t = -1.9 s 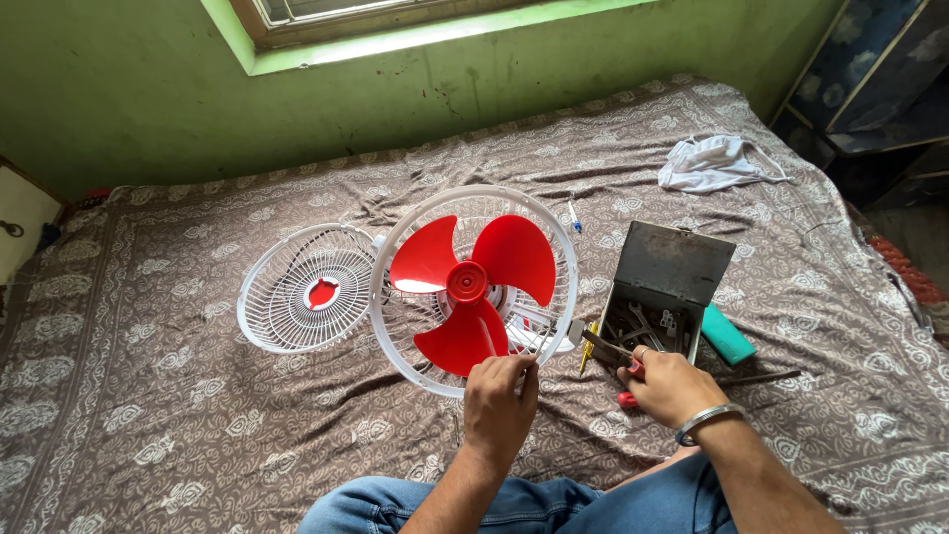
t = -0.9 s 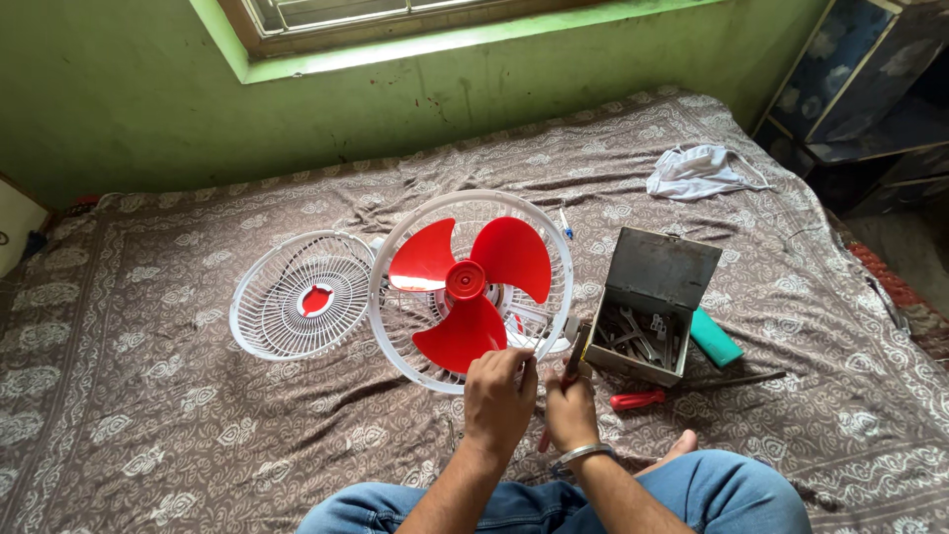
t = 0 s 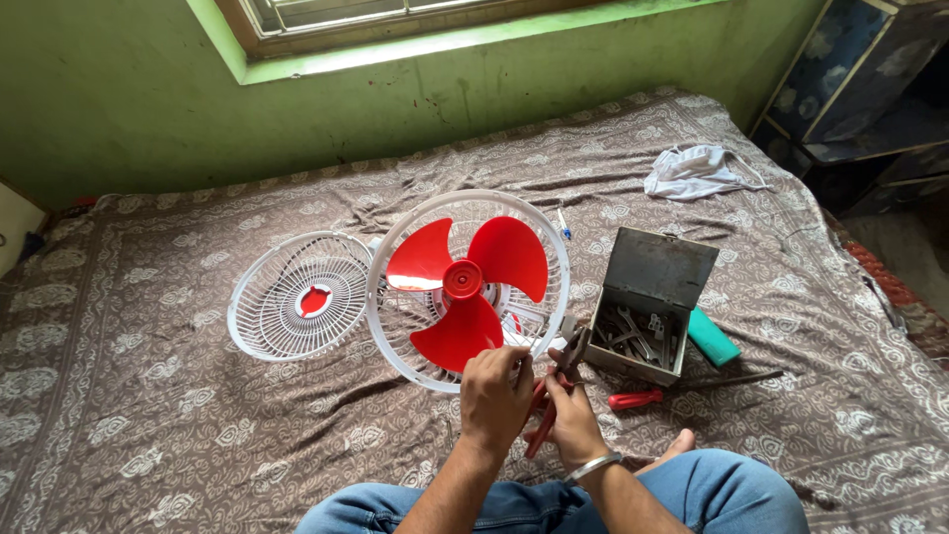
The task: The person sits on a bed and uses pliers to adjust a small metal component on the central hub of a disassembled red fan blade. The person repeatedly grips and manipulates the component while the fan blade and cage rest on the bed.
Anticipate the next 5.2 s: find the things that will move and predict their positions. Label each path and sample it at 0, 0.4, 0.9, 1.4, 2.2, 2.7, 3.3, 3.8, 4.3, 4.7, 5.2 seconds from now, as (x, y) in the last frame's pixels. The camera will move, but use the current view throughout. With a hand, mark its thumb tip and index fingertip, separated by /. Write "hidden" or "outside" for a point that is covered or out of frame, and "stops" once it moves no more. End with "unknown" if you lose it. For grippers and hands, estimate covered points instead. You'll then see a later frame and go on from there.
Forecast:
red-handled pliers: (560, 383) (570, 387) (573, 384) (603, 363) (575, 376) stops
right hand: (553, 377)/(550, 356) (554, 391)/(542, 386) (563, 390)/(559, 376) (604, 365)/(602, 353) (564, 389)/(575, 368) (549, 398)/(570, 372) (540, 398)/(569, 371) (558, 392)/(555, 378) (553, 393)/(549, 389) (554, 389)/(551, 379) (549, 389)/(564, 391)

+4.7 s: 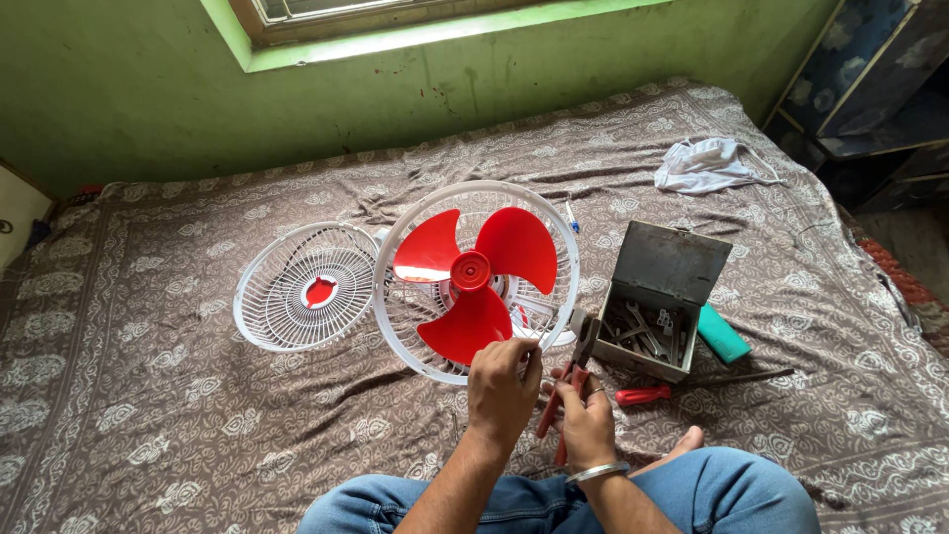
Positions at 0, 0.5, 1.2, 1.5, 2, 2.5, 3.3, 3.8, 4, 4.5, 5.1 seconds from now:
red-handled pliers: (575, 377) (578, 371) (583, 363) (583, 362) (582, 362) (589, 362) stops
left hand: (538, 354)/(533, 348) (538, 353)/(534, 347) (542, 347)/(537, 341) (545, 347)/(540, 340) (544, 346)/(541, 338) (550, 346)/(547, 338) stops
right hand: (561, 381)/(558, 371) (556, 381)/(570, 383) (556, 385)/(574, 381) (556, 375)/(577, 382) (556, 391)/(566, 390) (564, 379)/(570, 395) (574, 377)/(577, 377) (564, 382)/(576, 381) stops

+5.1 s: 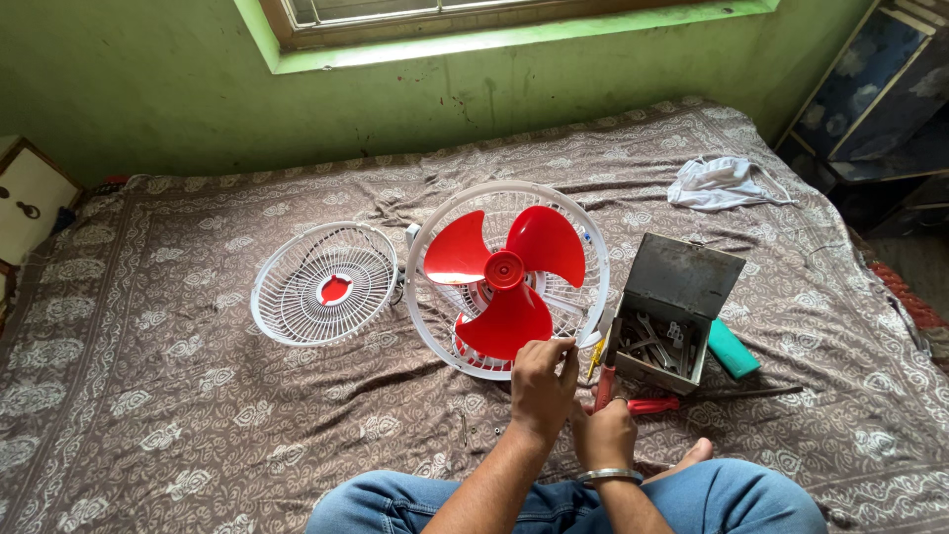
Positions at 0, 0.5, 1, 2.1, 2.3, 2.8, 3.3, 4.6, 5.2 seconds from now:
left hand: (574, 351)/(572, 345) (576, 350)/(573, 343) (573, 333)/(572, 327) (559, 314)/(555, 324) (556, 284)/(557, 288) (576, 260)/(576, 270) (579, 250)/(579, 254) stops

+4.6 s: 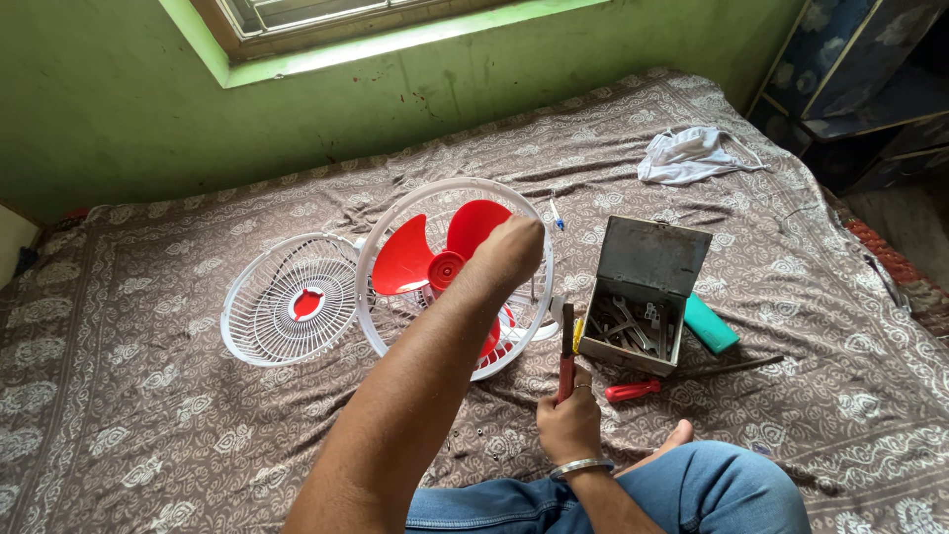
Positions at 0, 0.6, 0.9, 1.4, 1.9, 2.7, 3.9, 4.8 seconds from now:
left hand: (525, 243)/(527, 245) (530, 243)/(533, 248) (530, 248)/(533, 248) (532, 245)/(529, 255) (524, 254)/(523, 255) (519, 250)/(504, 262) (523, 248)/(513, 256) (533, 282)/(517, 263)

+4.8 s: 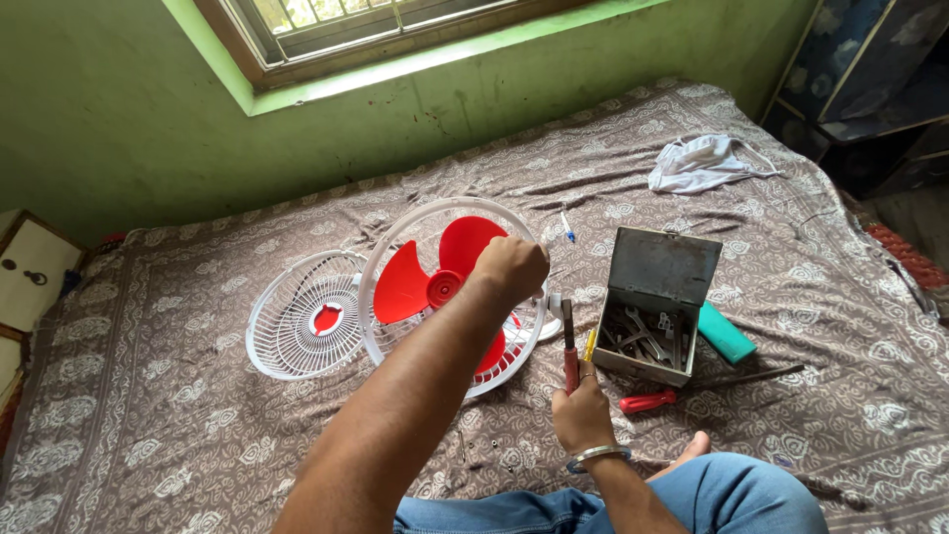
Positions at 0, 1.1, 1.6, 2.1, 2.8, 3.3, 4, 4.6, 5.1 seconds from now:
left hand: (539, 292)/(524, 274) (521, 312)/(518, 312) (521, 336)/(523, 328) (542, 313)/(541, 290) (538, 278)/(536, 272) (546, 252)/(538, 270) (536, 272)/(528, 278) (538, 273)/(528, 278) (523, 281)/(524, 264)

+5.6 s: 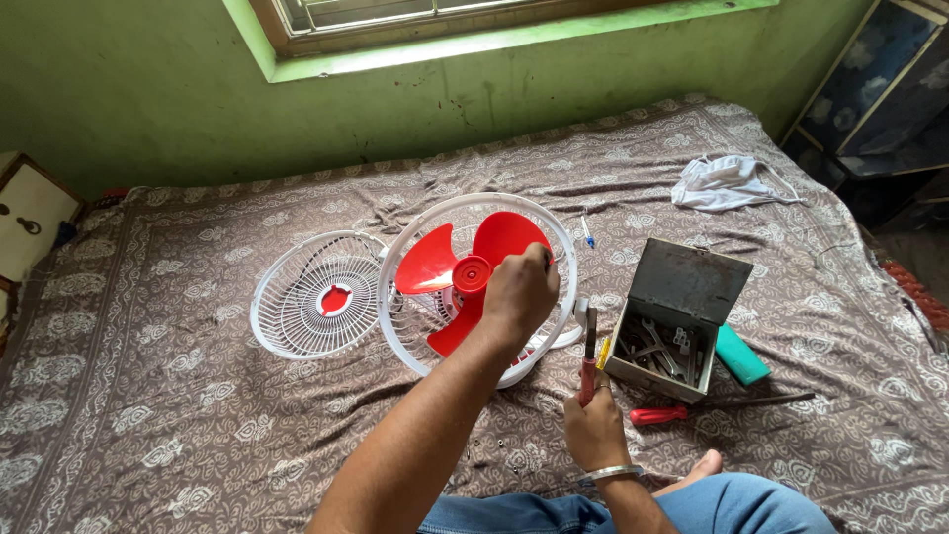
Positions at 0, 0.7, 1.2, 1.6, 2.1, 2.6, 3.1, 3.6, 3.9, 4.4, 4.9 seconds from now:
red-handled pliers: (589, 362) (588, 364) (589, 363) (587, 363) (590, 365) (589, 367) (586, 364) (580, 380) (600, 367) stops
left hand: (553, 264)/(542, 266) (554, 307)/(543, 308) (554, 312)/(547, 303) (552, 295)/(546, 296) (597, 298)/(596, 263) (569, 297)/(584, 278) (580, 271)/(582, 280) (522, 254)/(556, 279) (537, 262)/(561, 288) stops
right hand: (577, 398)/(586, 380) (577, 400)/(593, 374) (579, 400)/(596, 376) (577, 402)/(591, 381) (579, 399)/(592, 366) (577, 400)/(588, 376) (581, 401)/(591, 376) (566, 408)/(572, 394) (576, 390)/(583, 374) (573, 380)/(596, 366) (580, 383)/(612, 352)

